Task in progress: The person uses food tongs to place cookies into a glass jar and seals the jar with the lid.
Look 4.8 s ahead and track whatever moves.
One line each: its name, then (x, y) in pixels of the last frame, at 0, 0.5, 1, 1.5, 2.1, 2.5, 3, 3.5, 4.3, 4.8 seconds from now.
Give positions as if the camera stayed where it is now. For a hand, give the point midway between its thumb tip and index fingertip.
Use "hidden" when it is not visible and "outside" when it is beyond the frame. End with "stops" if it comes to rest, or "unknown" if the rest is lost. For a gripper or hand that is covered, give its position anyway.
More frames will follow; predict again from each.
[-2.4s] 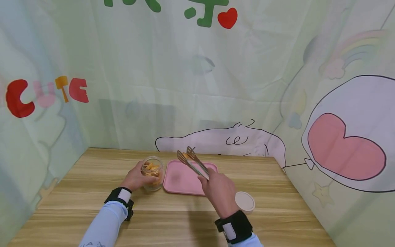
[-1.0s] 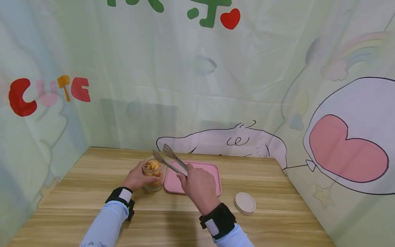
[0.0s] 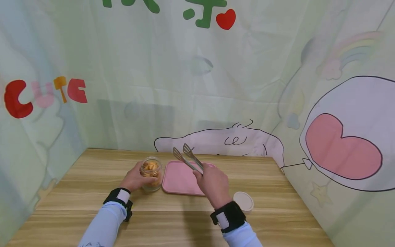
metal food tongs: (196, 166) (208, 171) (211, 177) (208, 181) stops
glass cookie jar: (151, 174) (151, 174) (151, 174) (151, 175) (151, 174) (151, 175) (150, 175) (150, 176) (160, 185) (178, 192)
white jar lid: (243, 202) (243, 202) (243, 202) (243, 202) (243, 202) (242, 201) (242, 200) (236, 188) (212, 179) (198, 185)
left hand: (156, 170) (156, 171) (156, 170) (156, 170) (155, 170) (156, 170) (156, 170) (156, 171) (167, 185) (185, 194)
right hand: (202, 172) (213, 174) (218, 183) (215, 191) (218, 183) (237, 189) (244, 197) (237, 185) (213, 174) (199, 180)

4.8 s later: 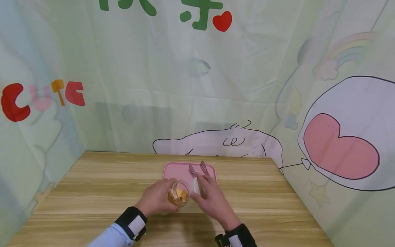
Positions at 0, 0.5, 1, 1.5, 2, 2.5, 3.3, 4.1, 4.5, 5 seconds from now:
white jar lid: (196, 186) (189, 189) (186, 190) (187, 184) (182, 183) stops
left hand: (183, 196) (190, 197) (191, 196) (195, 192) (191, 191) (191, 191) (189, 192) (190, 192) (190, 192) (187, 193)
right hand: (198, 181) (191, 183) (189, 184) (189, 179) (186, 180) (182, 186) (184, 182) (182, 187) (183, 187) (185, 185)

